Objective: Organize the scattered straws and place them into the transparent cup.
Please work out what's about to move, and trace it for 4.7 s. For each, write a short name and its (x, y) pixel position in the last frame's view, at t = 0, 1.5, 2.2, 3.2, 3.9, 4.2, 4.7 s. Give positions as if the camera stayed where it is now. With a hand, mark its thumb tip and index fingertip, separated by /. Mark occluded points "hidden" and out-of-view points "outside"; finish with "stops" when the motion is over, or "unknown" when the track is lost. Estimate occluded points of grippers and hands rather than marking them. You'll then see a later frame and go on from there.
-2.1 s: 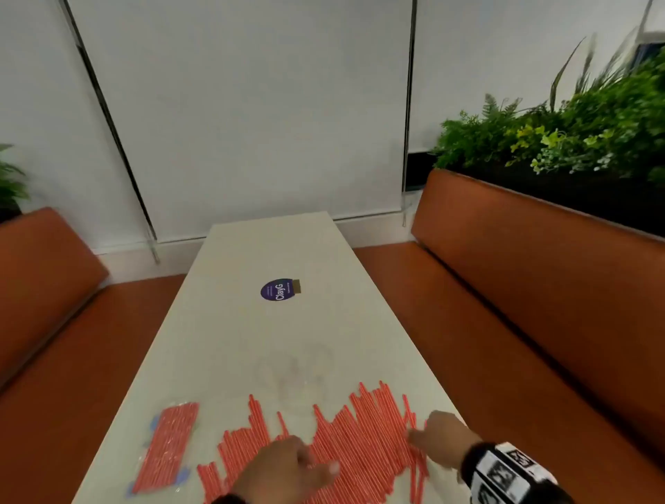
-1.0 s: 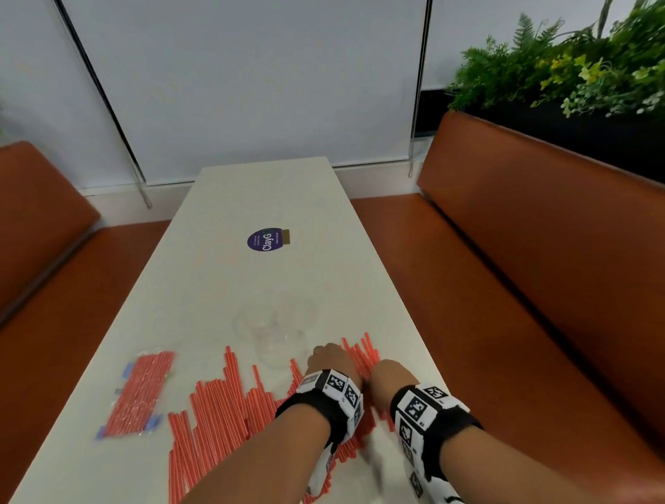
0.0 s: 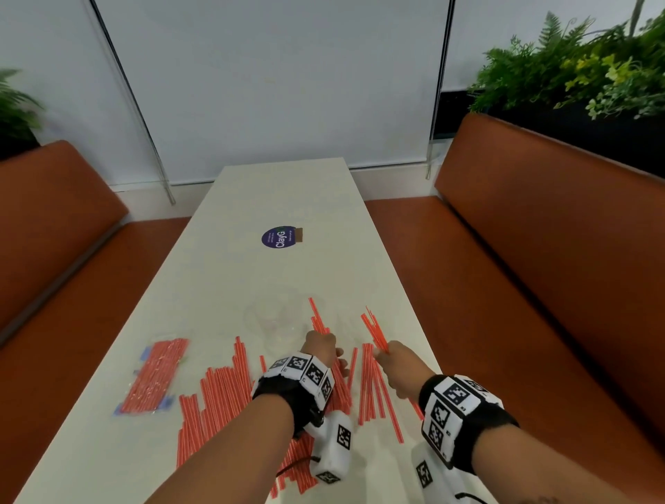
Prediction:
bunch of red straws: (386, 348) (282, 300) (282, 300) (270, 309) stops
bunch of red straws: (324, 338) (241, 270) (246, 258) (269, 305) hidden hidden hidden
bunch of red straws: (372, 382) (372, 382) (372, 382) (372, 382) (372, 382) (372, 382) (344, 370)
left hand: (327, 340)/(337, 343) (248, 262)/(253, 258) (251, 252)/(256, 253) (262, 294)/(263, 289) (256, 296)/(260, 295) (298, 380)/(284, 400) (299, 402)/(284, 420)
right hand: (378, 347)/(381, 362) (296, 312)/(294, 308) (292, 308)/(289, 312) (276, 290)/(279, 299) (342, 322)/(352, 330) (374, 372)/(388, 378) (360, 382)/(362, 380)

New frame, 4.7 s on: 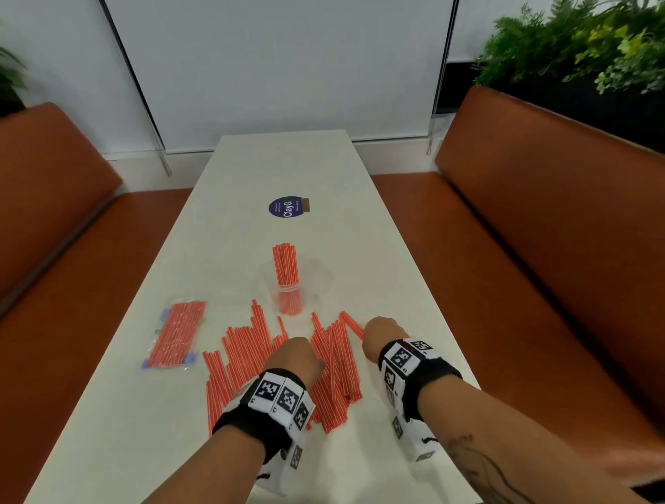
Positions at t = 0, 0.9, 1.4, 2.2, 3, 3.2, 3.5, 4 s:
bunch of red straws: (359, 330) (361, 332) (364, 331) (346, 267) hidden hidden hidden hidden
bunch of red straws: hidden (344, 325) (342, 316) (286, 298) (263, 293) (286, 287) (290, 290) (297, 285)
left hand: (319, 357)/(308, 372) (343, 351)/(343, 363) (342, 327)/(336, 326) (290, 297)/(300, 304) (272, 300)/(275, 308) (296, 295)/(298, 303) (287, 271)/(292, 272) (286, 261)/(286, 250)
right hand: (375, 340)/(375, 339) (376, 351)/(376, 346) (377, 345)/(377, 337) (355, 281)/(353, 283) (296, 233)/(301, 209) (282, 261)/(276, 249) (291, 299)/(297, 260) (288, 299)/(283, 303)

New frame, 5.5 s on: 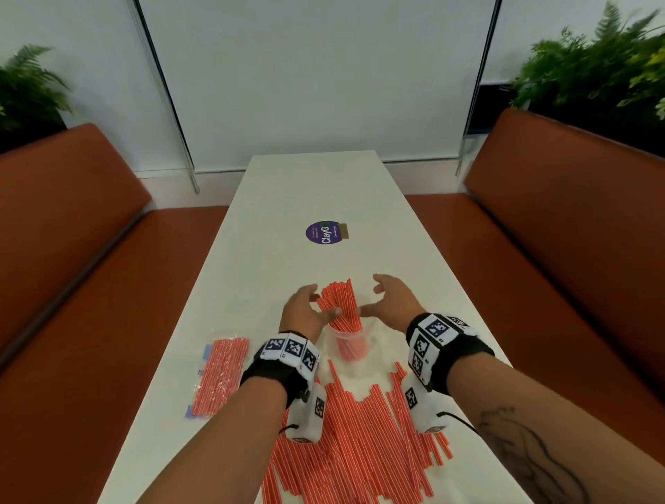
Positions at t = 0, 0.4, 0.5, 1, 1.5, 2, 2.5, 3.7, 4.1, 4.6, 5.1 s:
bunch of red straws: hidden hidden hidden hidden (422, 412) (412, 422) (405, 395) (429, 389) (397, 359) (358, 273) hidden
bunch of red straws: hidden hidden hidden hidden hidden hidden hidden (381, 388) (355, 369) (311, 367) (312, 351)
left hand: (339, 308)/(318, 287) (344, 300)/(326, 281) (342, 303)/(327, 287) (339, 302)/(339, 279) (333, 307)/(336, 309) (368, 409)/(358, 432) (404, 415)/(368, 423) (382, 370)/(380, 375) (367, 353)/(369, 367) (319, 359)/(324, 365) (314, 339)/(320, 343)
right hand: (356, 312)/(374, 278) (343, 318)/(359, 303) (335, 313)/(348, 298) (348, 305)/(341, 272) (408, 320)/(415, 323) (410, 408)/(414, 411) (422, 411)/(421, 405) (415, 380)/(419, 394) (384, 347)/(380, 363) (347, 269)/(346, 278) (349, 319)/(347, 319)

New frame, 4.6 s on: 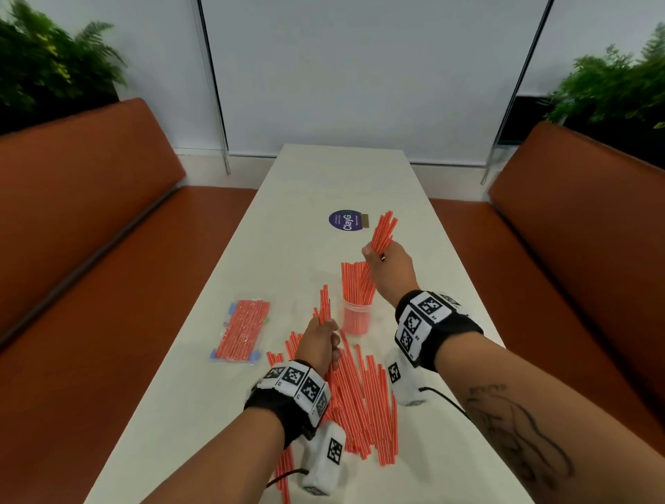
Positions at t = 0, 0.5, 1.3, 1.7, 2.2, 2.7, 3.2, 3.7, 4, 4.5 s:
bunch of red straws: (326, 327) (329, 312) (374, 331) (378, 326) (367, 259) hidden hidden hidden hidden hidden
left hand: (333, 322)/(338, 327) (331, 302)/(337, 307) (353, 262)/(368, 263) (354, 273)/(362, 278) (340, 290)/(332, 278) (346, 287)/(334, 254) (356, 288)/(336, 263) (358, 278)/(348, 262) (360, 285)/(343, 247) (354, 273)/(349, 251)
right hand: (368, 245)/(366, 254) (365, 289)/(363, 288) (361, 338)/(376, 357) (368, 331)/(368, 348) (353, 264)/(354, 270) (385, 265)/(386, 241) (361, 292)/(386, 259) (355, 290)/(372, 290) (366, 285)/(382, 254) (378, 268)/(390, 236)

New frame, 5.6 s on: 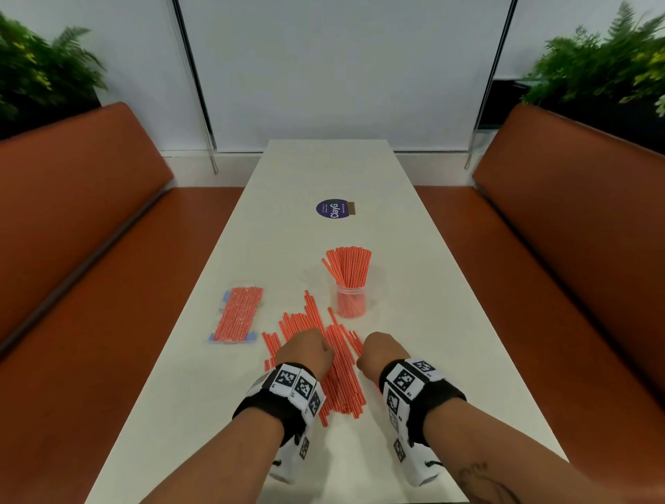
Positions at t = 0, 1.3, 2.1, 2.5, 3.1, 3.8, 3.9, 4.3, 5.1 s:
bunch of red straws: (357, 346) (373, 331) (352, 258) (353, 222) hidden hidden hidden hidden hidden
bunch of red straws: hidden (317, 323) (299, 300) (311, 295) (325, 281) (334, 281) (337, 291) (357, 295) (363, 224)
left hand: (328, 343)/(322, 353) (312, 343)/(311, 348) (301, 314)/(305, 324) (314, 308)/(318, 318) (329, 294)/(333, 304) (339, 283)/(347, 289) (334, 275)/(337, 269) (356, 261)/(341, 247) (314, 269)/(314, 255)
right hand: (365, 357)/(370, 363) (371, 340)/(376, 352) (341, 249)/(339, 265) (342, 226)/(345, 236) (376, 217)/(382, 203) (350, 265)/(346, 241) (343, 293)/(332, 279) (349, 301)/(348, 310) (350, 225)/(351, 235)

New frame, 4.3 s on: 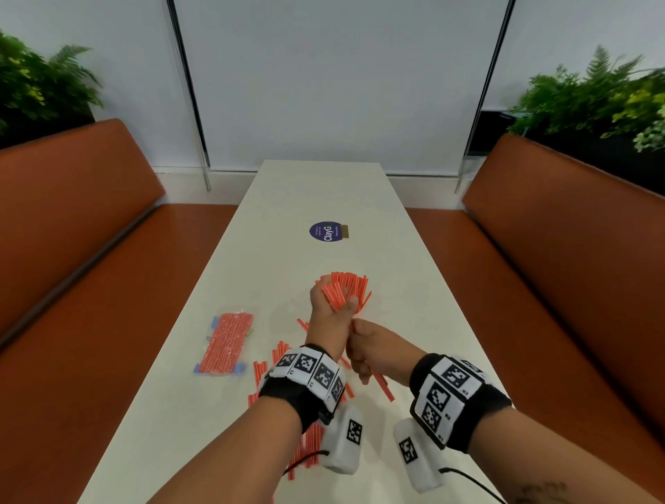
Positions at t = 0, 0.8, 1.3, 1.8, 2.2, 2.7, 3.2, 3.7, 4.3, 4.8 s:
bunch of red straws: (351, 327) (358, 255) hidden hidden hidden hidden hidden hidden hidden hidden
left hand: (351, 292)/(336, 277) (307, 298)/(307, 283) (330, 300)/(309, 284) (335, 282)/(335, 261) (337, 290)/(308, 270) (336, 284)/(330, 284) (338, 293)/(337, 265) (361, 326)/(329, 270) (291, 334)/(281, 328) (286, 359)/(277, 353)
right hand: (343, 335)/(342, 344) (346, 256)/(346, 265) (353, 271)/(357, 250) (339, 292)/(345, 261) (336, 301)/(362, 272) (337, 294)/(347, 285) (344, 297)/(341, 265) (361, 280)/(358, 271) (329, 352)/(336, 345) (331, 357)/(334, 370)

